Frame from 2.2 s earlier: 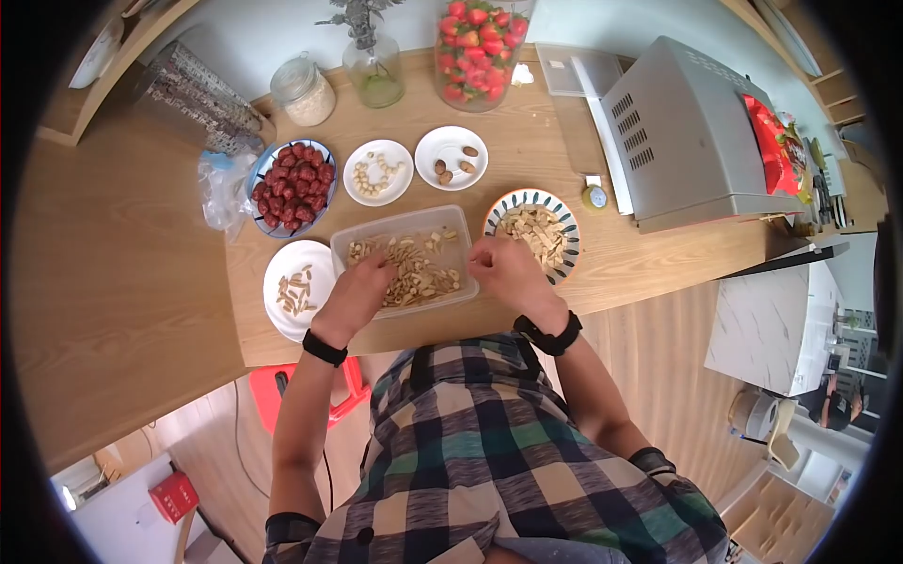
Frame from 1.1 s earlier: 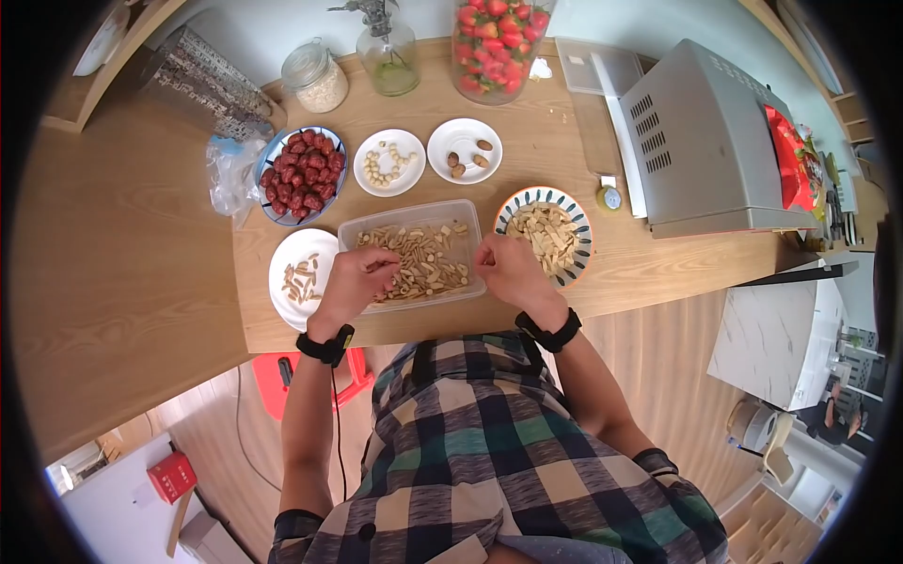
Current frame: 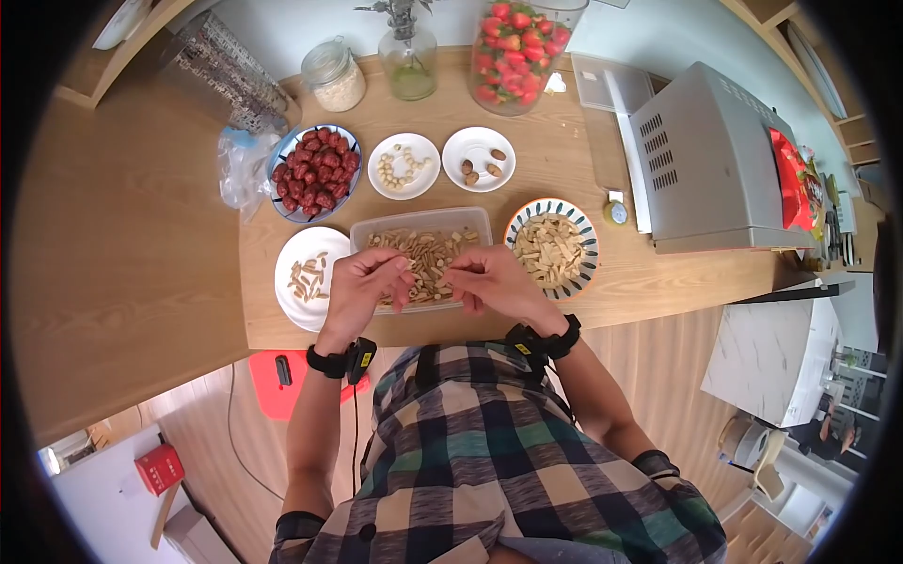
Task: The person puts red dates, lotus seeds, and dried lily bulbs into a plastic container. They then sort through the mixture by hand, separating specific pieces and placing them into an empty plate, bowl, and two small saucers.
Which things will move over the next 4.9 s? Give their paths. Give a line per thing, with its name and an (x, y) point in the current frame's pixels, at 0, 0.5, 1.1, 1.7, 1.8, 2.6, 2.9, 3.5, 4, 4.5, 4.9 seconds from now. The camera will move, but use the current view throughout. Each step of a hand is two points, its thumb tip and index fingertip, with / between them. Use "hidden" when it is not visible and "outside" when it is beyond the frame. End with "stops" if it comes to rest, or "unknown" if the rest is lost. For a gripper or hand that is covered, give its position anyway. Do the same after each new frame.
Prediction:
left hand: (400, 260)/(408, 261) (417, 268)/(425, 270) (552, 232)/(543, 245) (552, 270)/(558, 264) (525, 278)/(531, 268) (304, 292)/(301, 290) (407, 272)/(413, 266) (439, 266)/(444, 260) (455, 286)/(465, 283) (453, 286)/(460, 281) (483, 241)/(479, 239)
right hand: (447, 277)/(449, 285) (432, 273)/(432, 275) (584, 268)/(563, 278) (558, 266)/(547, 282) (535, 269)/(527, 285) (478, 278)/(498, 288) (494, 279)/(493, 276) stops

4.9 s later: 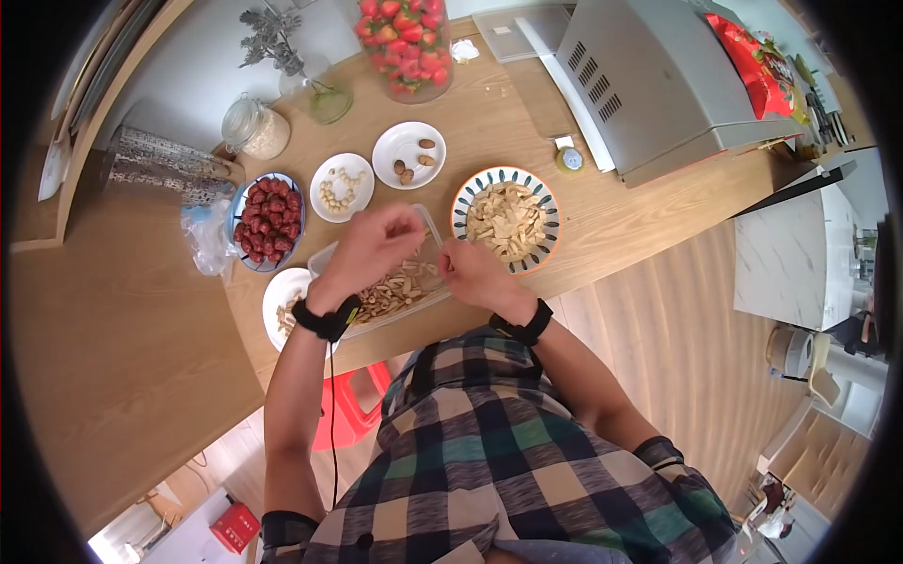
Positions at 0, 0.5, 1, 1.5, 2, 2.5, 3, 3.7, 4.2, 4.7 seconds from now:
left hand: (417, 239)/(413, 238) (422, 199)/(420, 195) (337, 200)/(335, 198) (396, 252)/(401, 247) (405, 249)/(407, 242) (399, 253)/(396, 253) (424, 225)/(427, 220) (410, 261)/(417, 252) (361, 288)/(357, 268) (278, 321)/(274, 313)

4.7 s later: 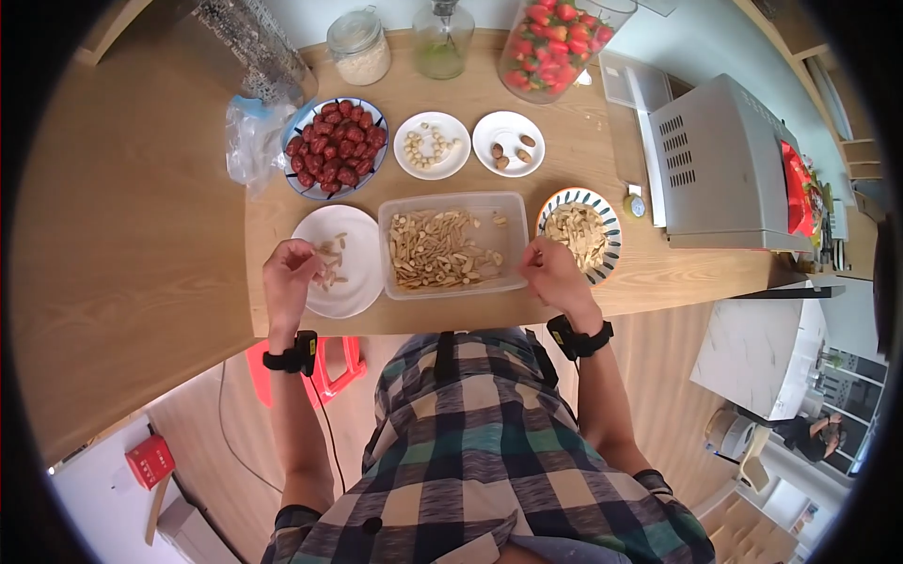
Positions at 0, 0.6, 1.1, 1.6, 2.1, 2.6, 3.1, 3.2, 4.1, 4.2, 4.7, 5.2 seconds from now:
pale dried slice: hidden hidden hidden hidden (448, 237) (328, 255) (359, 250) stops
left hand: (315, 258)/(314, 249) (317, 253)/(317, 246) (379, 252)/(381, 242) (454, 242)/(461, 235) (446, 242)/(453, 236) (323, 261)/(329, 254) (326, 254)/(331, 241) (368, 256)/(374, 241) (410, 254)/(417, 248) (410, 252)/(418, 247) (439, 241)/(441, 238) (583, 217)/(586, 208)

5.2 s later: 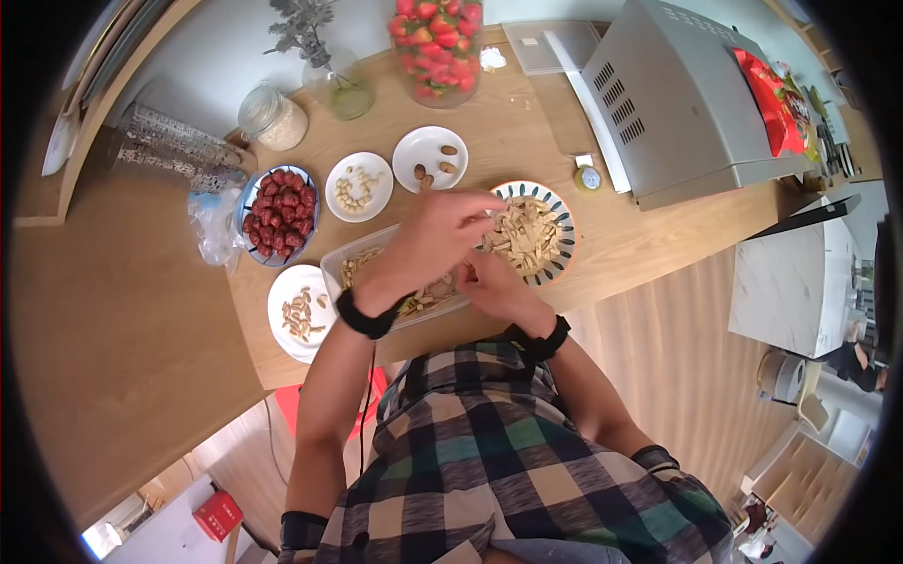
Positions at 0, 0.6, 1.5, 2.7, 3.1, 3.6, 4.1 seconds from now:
left hand: (483, 224)/(488, 213) (376, 309)/(377, 303) (372, 310)/(375, 307) (375, 306)/(377, 301) (443, 284)/(447, 276) (425, 280)/(431, 271) (473, 230)/(474, 220)
right hand: (464, 284)/(464, 282) (451, 279)/(454, 279) (428, 262)/(426, 259) (461, 268)/(465, 263) (464, 269)/(466, 256) (465, 268)/(465, 266) (466, 274)/(469, 270)

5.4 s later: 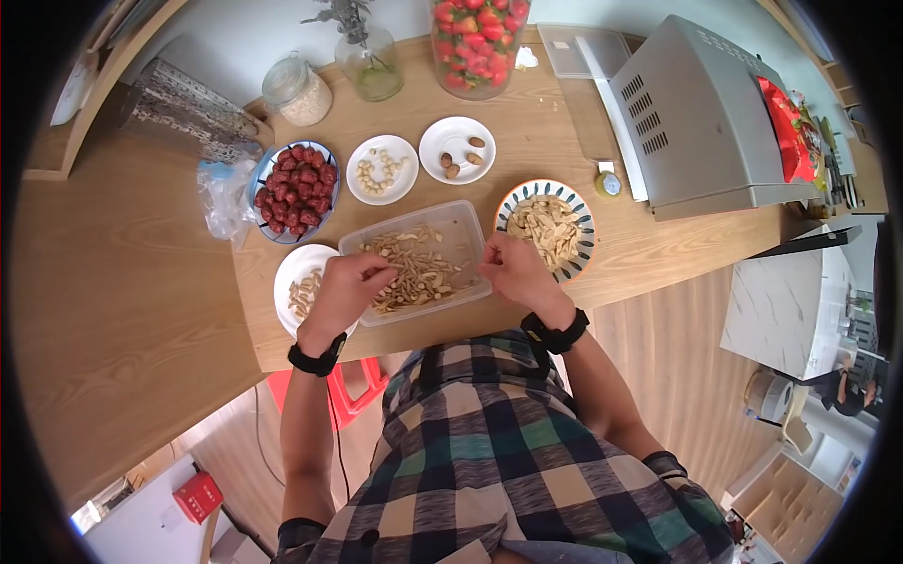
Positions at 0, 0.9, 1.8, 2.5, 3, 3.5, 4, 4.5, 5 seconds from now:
left hand: (390, 272)/(388, 269) (376, 240)/(386, 225) (387, 266)/(388, 265) (371, 192)/(374, 186) (405, 252)/(407, 252) (421, 248)/(418, 246) (538, 213)/(536, 210) (478, 251)/(482, 244) (404, 428)/(409, 427)
right hand: (483, 266)/(489, 263) (481, 265)/(491, 263) (483, 267)/(489, 265) (487, 268)/(490, 265) (485, 268)/(490, 265) (488, 263)/(488, 261) (486, 267)/(491, 263) (500, 274)/(513, 272) (613, 376)/(610, 370)

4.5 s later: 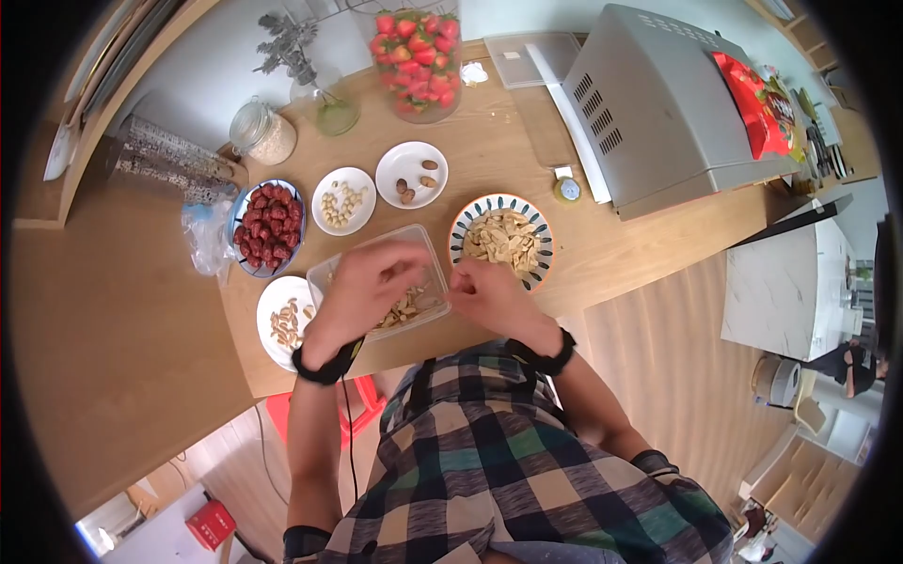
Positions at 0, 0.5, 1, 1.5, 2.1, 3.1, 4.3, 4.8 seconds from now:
left hand: (416, 274)/(421, 267) (386, 446)/(391, 445) (394, 460)/(404, 458) (412, 466)/(406, 465) (408, 455)/(412, 454) (391, 445)/(398, 444) (321, 363)/(315, 347) (335, 341)/(333, 321)
right hand: (450, 293)/(463, 290) (583, 385)/(579, 379) (537, 407)/(536, 404) (535, 427)/(536, 420) (537, 437)/(537, 431) (547, 411)/(548, 402) (454, 501)/(441, 517) (439, 305)/(452, 302)

